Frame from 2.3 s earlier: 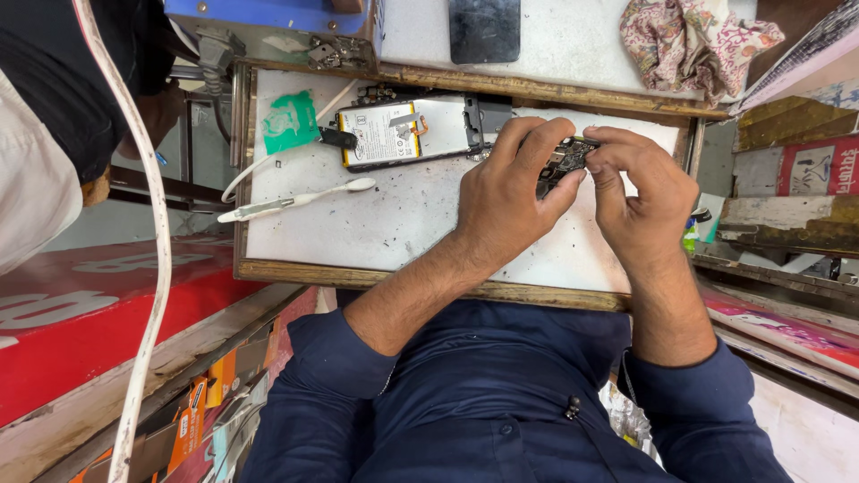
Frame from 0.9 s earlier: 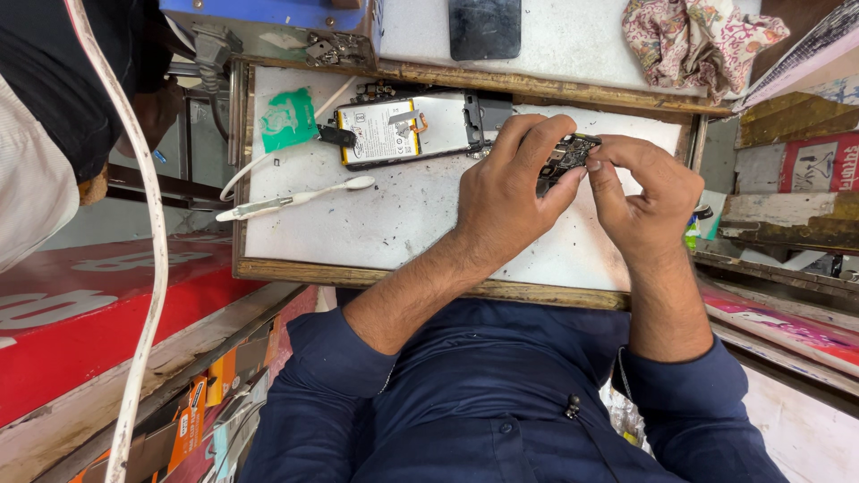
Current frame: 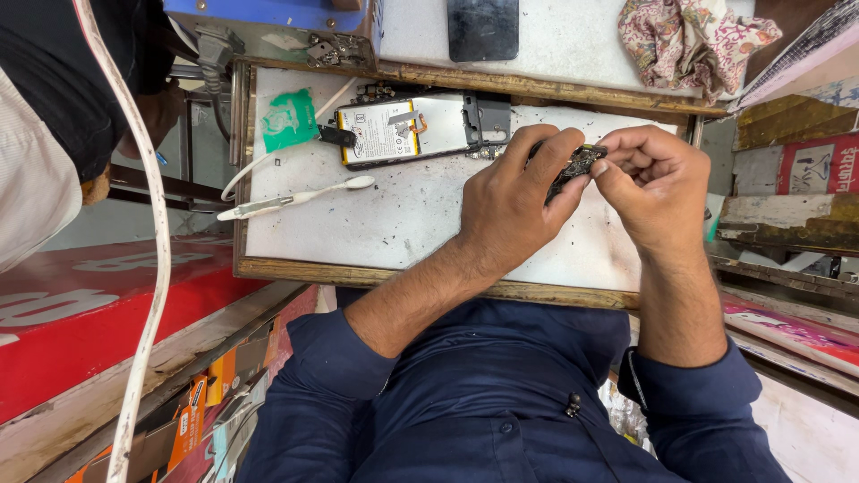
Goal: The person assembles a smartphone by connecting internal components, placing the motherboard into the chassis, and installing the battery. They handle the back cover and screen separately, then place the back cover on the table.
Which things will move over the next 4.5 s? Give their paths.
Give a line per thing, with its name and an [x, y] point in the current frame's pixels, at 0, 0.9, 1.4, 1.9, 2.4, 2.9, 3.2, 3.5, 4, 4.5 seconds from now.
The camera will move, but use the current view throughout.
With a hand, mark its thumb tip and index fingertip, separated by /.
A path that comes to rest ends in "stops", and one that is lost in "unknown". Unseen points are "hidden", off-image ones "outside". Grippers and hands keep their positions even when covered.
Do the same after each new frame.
phone chassis with motherboard: [566, 174] [545, 233] [539, 236] [537, 230] [541, 228] [541, 222] [547, 222] [563, 218] [569, 221] [572, 222]
left hand: [589, 180]/[579, 130] [581, 233]/[584, 213] [570, 236]/[566, 214] [573, 229]/[562, 213] [575, 235]/[574, 204] [580, 222]/[572, 197] [586, 222]/[583, 195] [590, 217]/[587, 197] [589, 223]/[590, 207] [589, 226]/[592, 207]
right hand: [597, 157]/[602, 141] [584, 228]/[600, 209] [579, 231]/[596, 209] [578, 224]/[593, 202] [581, 229]/[595, 205] [584, 224]/[598, 197] [589, 221]/[603, 200] [597, 218]/[608, 199] stops

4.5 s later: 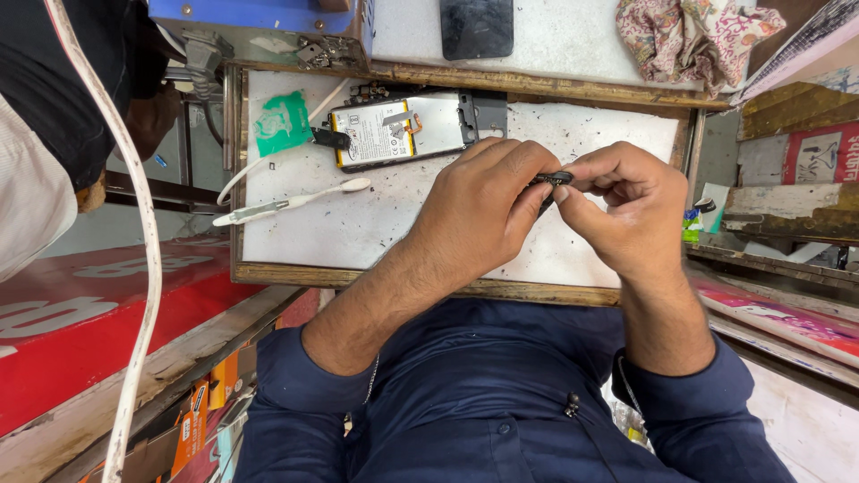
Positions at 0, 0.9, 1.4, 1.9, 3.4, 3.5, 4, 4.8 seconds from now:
phone chassis with motherboard: [542, 195] [534, 190] [538, 170] [519, 195] [512, 200] stops
black loudspeaker module: [331, 138] [331, 138] [331, 138] [331, 138] [316, 153] [315, 157] [334, 152] [334, 152]
left hand: [548, 191]/[549, 172] [543, 182]/[548, 133] [527, 242]/[532, 167] [463, 216]/[469, 173] [311, 166]/[302, 141] [311, 164]/[298, 141] [415, 167]/[406, 141] [385, 144]/[382, 124]
right hand: [559, 188]/[573, 174] [559, 193]/[561, 158] [591, 159]/[578, 155] [632, 163]/[619, 161] [585, 182]/[582, 176] [587, 184]/[583, 177] [596, 184]/[590, 174] [593, 186]/[589, 172]

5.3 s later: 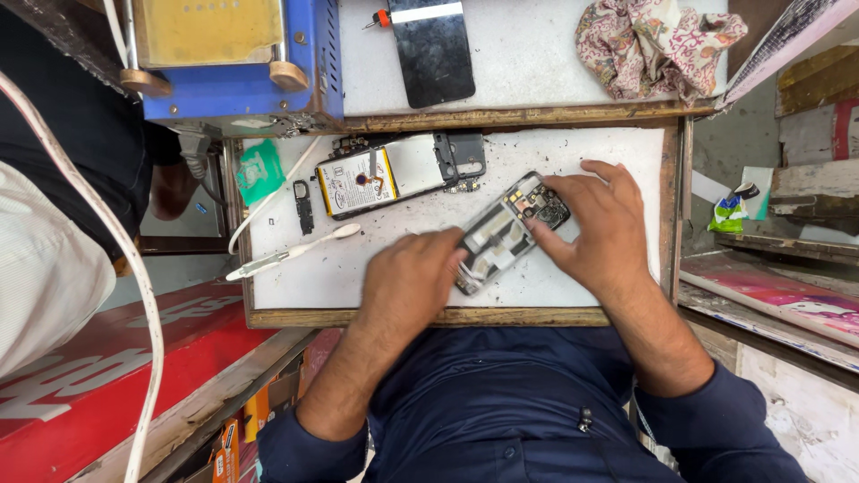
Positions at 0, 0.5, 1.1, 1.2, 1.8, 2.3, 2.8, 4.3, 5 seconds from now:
phone chassis with motherboard: [507, 232] [518, 237] [510, 258] [510, 258] [510, 258] [517, 240] [529, 239] stops
phone frame with yellow-edged battery: [387, 176] [387, 171] [387, 186] [384, 191] [384, 202] [386, 233] stops
black phone back cover: [425, 150] [425, 150] [425, 150] [412, 158] [402, 174] [401, 184] stops
white toothbrush: [294, 251] [294, 251] [294, 251] [294, 251] [252, 275] [298, 271] [278, 273] stops
small black plastic bracket: [464, 186] [464, 186] [467, 192] [468, 202] hidden hidden hidden [540, 166] [542, 162]
left hand: [465, 258]/[459, 234] [408, 211]/[378, 139] [404, 227]/[379, 170] [398, 226]/[367, 166] [373, 248]/[362, 183] [332, 186]/[331, 151] [360, 182]/[358, 163] [347, 152]/[348, 130] [349, 183]/[341, 169]
right hand: [536, 223]/[548, 181] [534, 222]/[529, 174] [474, 212]/[478, 183] [474, 217]/[479, 193] [480, 208]/[473, 183] [539, 228]/[531, 179] [531, 221]/[514, 174] [536, 187]/[541, 156] [542, 178]/[546, 145]

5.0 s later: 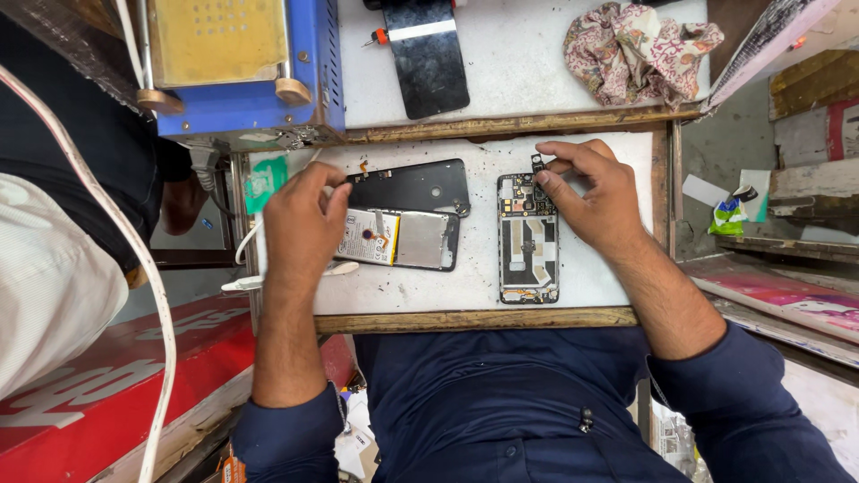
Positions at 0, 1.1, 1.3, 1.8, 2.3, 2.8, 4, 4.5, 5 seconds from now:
small camera module with orange flex: [364, 166] [364, 166] [364, 166] [364, 166] [364, 166] [364, 166] [364, 166] [365, 173] [459, 202]
left hand: [353, 189]/[344, 176] [481, 196]/[480, 187] [498, 196]/[506, 181] [494, 189]/[504, 173] [492, 204]/[511, 182] [507, 194]/[517, 168] [508, 192]/[503, 172] [372, 180]/[362, 168] [456, 198]/[456, 191]
right hand: [540, 180]/[542, 147] [551, 177]/[538, 169] [553, 184]/[536, 174] [535, 195]/[526, 176] [543, 187]/[533, 171] [540, 189]/[549, 171] [512, 234]/[519, 188] [609, 144]/[596, 178] [599, 166]/[588, 194]

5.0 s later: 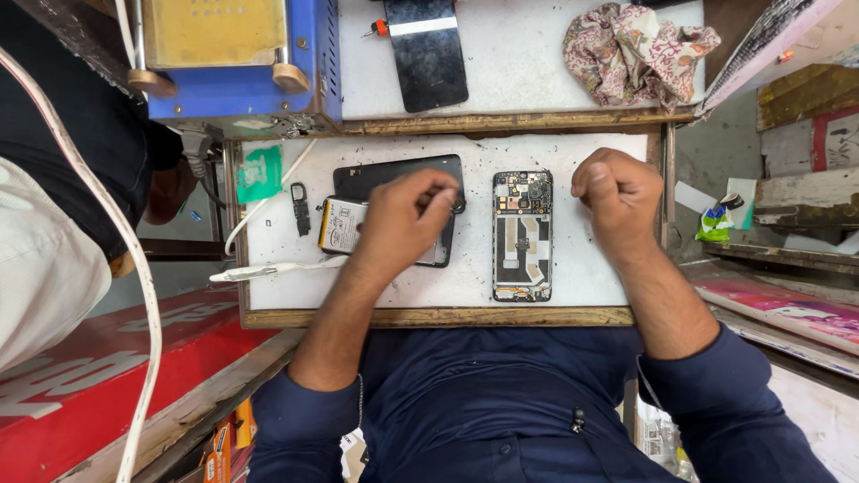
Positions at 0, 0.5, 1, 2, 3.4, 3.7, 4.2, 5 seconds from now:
small camera module with orange flex: [455, 196] [462, 215] [462, 215] [462, 215] [462, 215] [462, 215] [462, 215] [498, 195]
left hand: [451, 191]/[452, 185] [427, 191]/[423, 169] [373, 186]/[381, 177] [519, 178]/[524, 173] [522, 184]/[511, 175] [524, 181]/[510, 169] [350, 178]/[347, 162] [501, 200]/[497, 194]
right hand: [595, 164]/[582, 192] [561, 172]/[564, 188] [569, 165]/[571, 184] [557, 172]/[562, 187] [544, 183]/[536, 168] stops

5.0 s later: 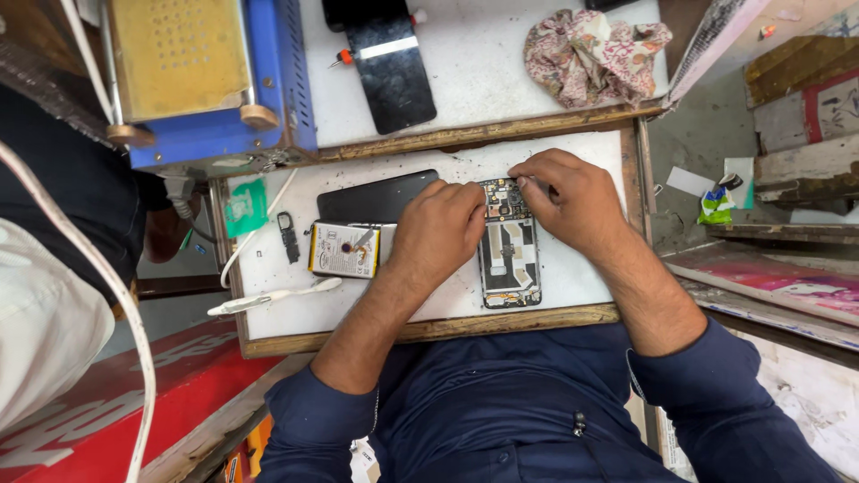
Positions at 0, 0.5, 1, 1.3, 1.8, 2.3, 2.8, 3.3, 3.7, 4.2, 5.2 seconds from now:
small black plastic bracket: hidden hidden hidden hidden hidden hidden hidden hidden hidden [539, 226] [482, 209]
left hand: [482, 209]/[478, 202] [475, 194]/[478, 181] [470, 209]/[480, 198] [477, 222]/[485, 213] [481, 226]/[487, 212] [481, 217]/[482, 207] [482, 221]/[483, 212] [486, 224]/[488, 210] [459, 221]/[458, 211] [534, 247]/[526, 220] [469, 212]/[473, 199]
right hand: [522, 183]/[515, 172] [522, 185]/[514, 174] [522, 183]/[515, 172] [521, 182]/[514, 173] [522, 183]/[516, 172] [523, 182]/[515, 173] [523, 182]/[515, 173] [521, 183]/[514, 174] [545, 172]/[529, 155] [584, 148]/[540, 164] [503, 216]/[504, 213]

